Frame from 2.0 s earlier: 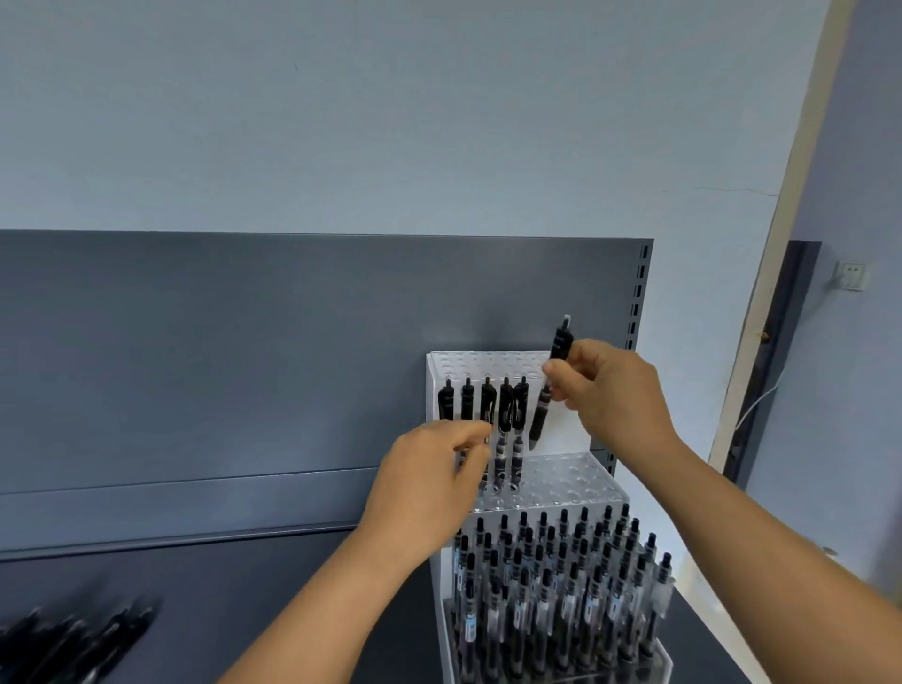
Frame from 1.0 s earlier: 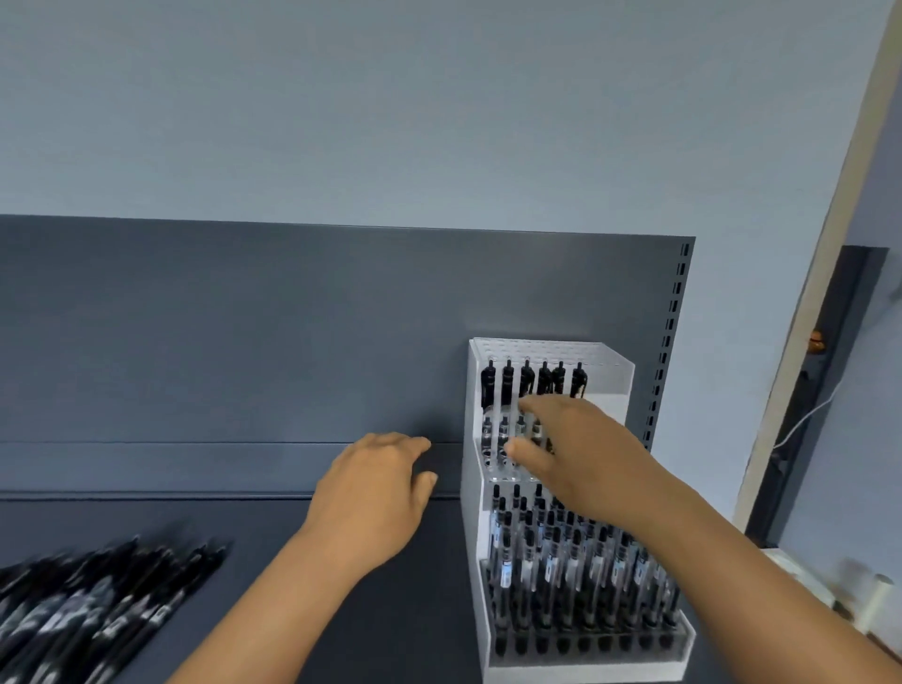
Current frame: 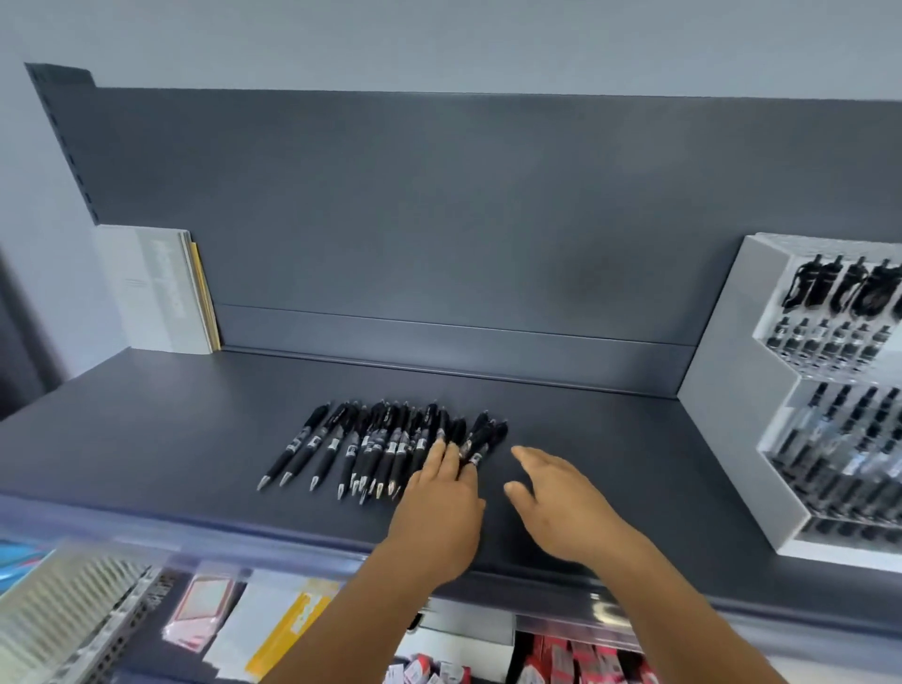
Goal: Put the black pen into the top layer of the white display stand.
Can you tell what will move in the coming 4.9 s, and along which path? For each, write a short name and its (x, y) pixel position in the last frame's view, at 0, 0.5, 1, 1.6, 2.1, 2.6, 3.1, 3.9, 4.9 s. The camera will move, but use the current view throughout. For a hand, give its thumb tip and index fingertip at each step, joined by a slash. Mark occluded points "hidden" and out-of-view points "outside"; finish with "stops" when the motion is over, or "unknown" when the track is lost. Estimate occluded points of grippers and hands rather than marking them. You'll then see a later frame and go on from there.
bunch of black pens: (471, 446) (500, 455) (518, 439) (456, 401) (447, 388) (594, 370) (729, 330) (749, 318) (744, 318)
black pen: hidden hidden hidden (474, 473) (534, 414) (728, 344) (889, 268) (824, 300) hidden
left hand: (481, 489)/(472, 445) (494, 465)/(475, 427) (501, 469)/(488, 447) (483, 395)/(493, 389) (469, 387)/(480, 377) (626, 367)/(644, 355) (760, 331)/(775, 325) (782, 318)/(797, 311) (766, 317)/(777, 336)
right hand: (505, 476)/(514, 435) (523, 483)/(526, 440) (539, 477)/(517, 447) (511, 467)/(483, 449) (557, 423)/(550, 420) (749, 320)/(742, 317) outside (827, 263)/(834, 297) (856, 243)/(854, 261)

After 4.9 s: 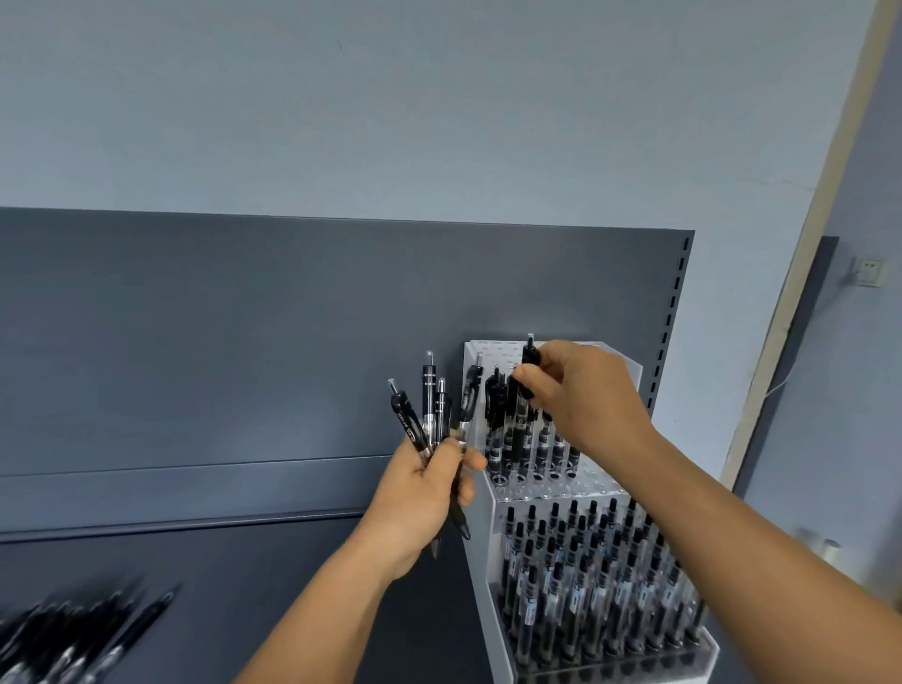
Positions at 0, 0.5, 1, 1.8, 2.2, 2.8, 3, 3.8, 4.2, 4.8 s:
bunch of black pens: (438, 440) (445, 436) (445, 424) (482, 428) (464, 412) (489, 419) (505, 424) hidden hidden hidden
black pen: (524, 392) (517, 421) hidden hidden hidden hidden hidden hidden hidden hidden
black pen: hidden (483, 418) (556, 391) hidden hidden hidden hidden hidden hidden hidden
black pen: hidden hidden hidden (513, 425) (580, 395) (561, 423) hidden hidden hidden hidden
black pen: hidden hidden hidden hidden hidden (502, 419) (533, 416) (575, 422) hidden hidden
black pen: hidden hidden hidden hidden hidden hidden hidden (499, 422) (553, 418) (596, 416)
left hand: (455, 439)/(470, 457) (463, 425)/(478, 427) (467, 425)/(489, 409) (511, 431)/(539, 436) (491, 416)/(477, 447) (504, 420)/(534, 425) (530, 424)/(562, 438) (509, 440)/(509, 438) (554, 438)/(577, 417) (469, 467)/(480, 451)
right hand: (515, 357)/(525, 371) (514, 370)/(525, 399) (547, 364)/(558, 379) (514, 393)/(524, 413) (581, 360)/(583, 372) (541, 384)/(567, 419) (532, 397)/(543, 420) (565, 409)/(587, 429) (545, 403)/(559, 423) (588, 397)/(603, 414)

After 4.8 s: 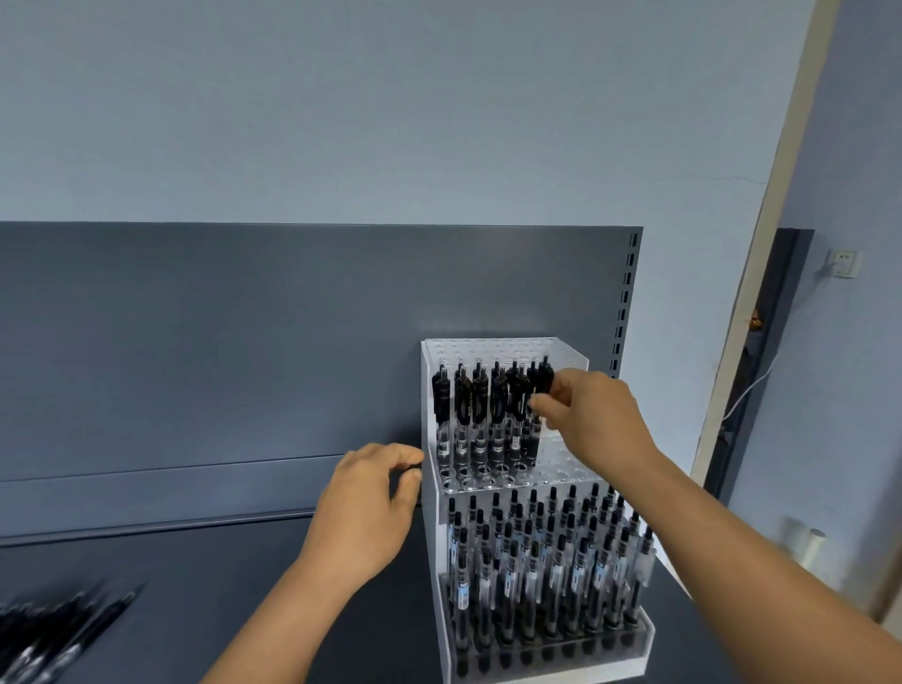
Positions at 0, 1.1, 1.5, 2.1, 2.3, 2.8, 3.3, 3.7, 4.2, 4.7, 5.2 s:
bunch of black pens: hidden (17, 675) (17, 675) (100, 660) (126, 661) (139, 600) (151, 554) (293, 473) (416, 389) (474, 366) (495, 365)
black pen: hidden hidden hidden hidden hidden hidden (173, 577) (319, 496) (518, 373) (569, 369) (546, 407)
left hand: (413, 460)/(426, 445) (190, 623)/(183, 539) outside outside/(66, 645) outside/(70, 637) (94, 659)/(97, 631) (138, 578)/(166, 578) (299, 496)/(302, 514) (441, 408)/(451, 404) (508, 378)/(514, 367) (530, 379)/(534, 372)
right hand: (532, 391)/(547, 407) (224, 618)/(251, 514) outside/(93, 632) outside/(117, 653) outside/(139, 635) (109, 660)/(164, 599) (151, 555)/(134, 555) (300, 460)/(290, 478) (533, 338)/(520, 357) (568, 345)/(570, 355) (542, 391)/(561, 411)

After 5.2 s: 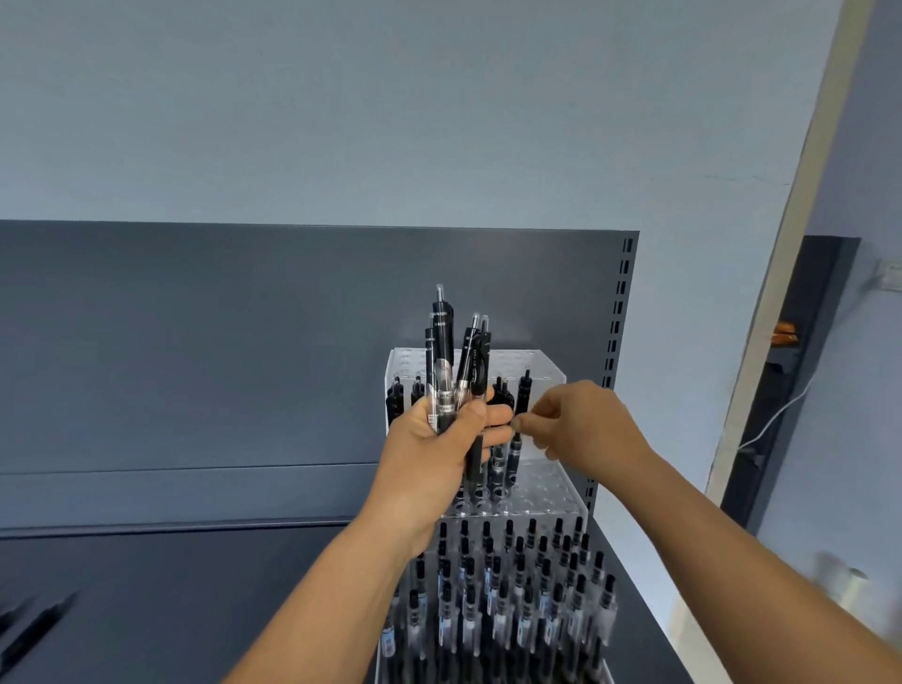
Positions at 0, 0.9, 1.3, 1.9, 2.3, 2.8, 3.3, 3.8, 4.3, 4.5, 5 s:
bunch of black pens: (454, 381) (444, 371) (455, 369) (456, 373) (465, 377) (466, 378) (482, 370) (476, 386) (468, 393) (468, 391) (497, 403)
black pen: hidden (544, 400) (537, 426) (535, 439) (535, 439) (535, 439) (535, 439) (535, 439) hidden hidden hidden
black pen: hidden hidden hidden hidden hidden hidden hidden (544, 372) (540, 404) (531, 422) hidden
left hand: (484, 399)/(492, 391) (482, 384)/(490, 386) (490, 384)/(495, 390) (492, 396)/(498, 396) (502, 401)/(510, 404) (506, 404)/(510, 407) (496, 379)/(511, 410) (492, 389)/(513, 389) (485, 399)/(500, 387) (487, 399)/(500, 387) (521, 419)/(539, 423)
right hand: (511, 411)/(533, 433) (543, 364)/(550, 374) (525, 406)/(543, 406) (535, 412)/(514, 353) (556, 428)/(534, 354) (569, 426)/(511, 359) (548, 394)/(528, 336) (554, 340)/(545, 348) (537, 381)/(543, 395) (519, 407)/(540, 421) (504, 375)/(523, 407)

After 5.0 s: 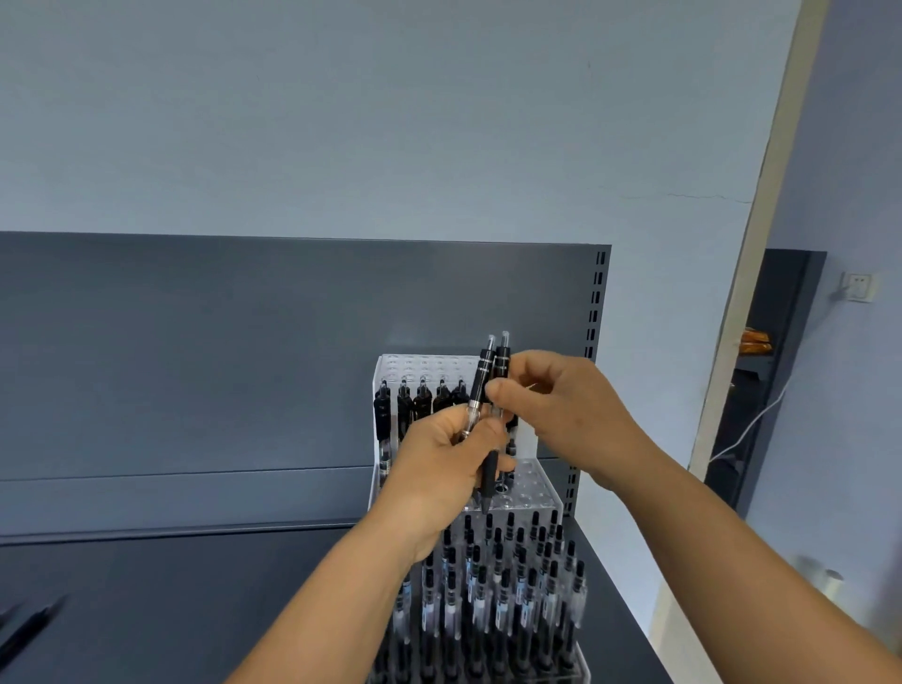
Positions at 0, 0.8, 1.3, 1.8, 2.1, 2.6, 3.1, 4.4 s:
black pen: (495, 412) (520, 428) (521, 434) (521, 434) hidden hidden hidden hidden
black pen: hidden (453, 390) (454, 389) (461, 392) (480, 393) (530, 381) (547, 400) hidden
left hand: (499, 417)/(516, 420) (470, 393)/(480, 417) (480, 394)/(489, 415) (456, 408)/(490, 402) (475, 415)/(499, 405) (499, 422)/(509, 401) (472, 449)/(484, 445) (201, 547)/(232, 476)
right hand: (484, 376)/(501, 405) (507, 423)/(530, 436) (529, 395)/(499, 363) (555, 396)/(507, 361) (545, 395)/(493, 365) (541, 331)/(530, 339) (551, 356)/(549, 361) (310, 521)/(348, 424)

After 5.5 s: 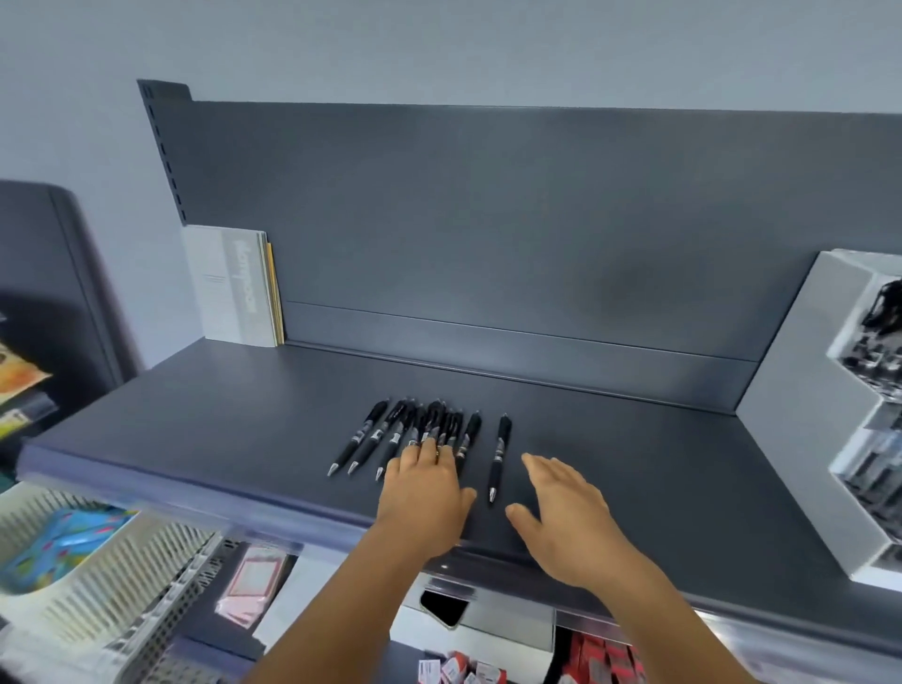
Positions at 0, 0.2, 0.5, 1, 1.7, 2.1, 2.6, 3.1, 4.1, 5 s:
bunch of black pens: (448, 437) (488, 449) (510, 450) (510, 436) (519, 379) (652, 379) (873, 325) outside outside (819, 299)
black pen: hidden hidden hidden hidden (555, 418) (720, 405) outside outside hidden hidden
left hand: (473, 479)/(446, 434) (486, 477)/(470, 441) (515, 476)/(478, 426) (493, 461)/(481, 445) (540, 401)/(544, 401) (670, 400)/(683, 408) outside outside outside (865, 323)/(888, 308)
right hand: (509, 494)/(525, 440) (505, 483)/(522, 437) (521, 469)/(527, 430) (531, 451)/(543, 432) (568, 380)/(556, 374) (735, 367)/(716, 361) outside outside outside (900, 302)/outside

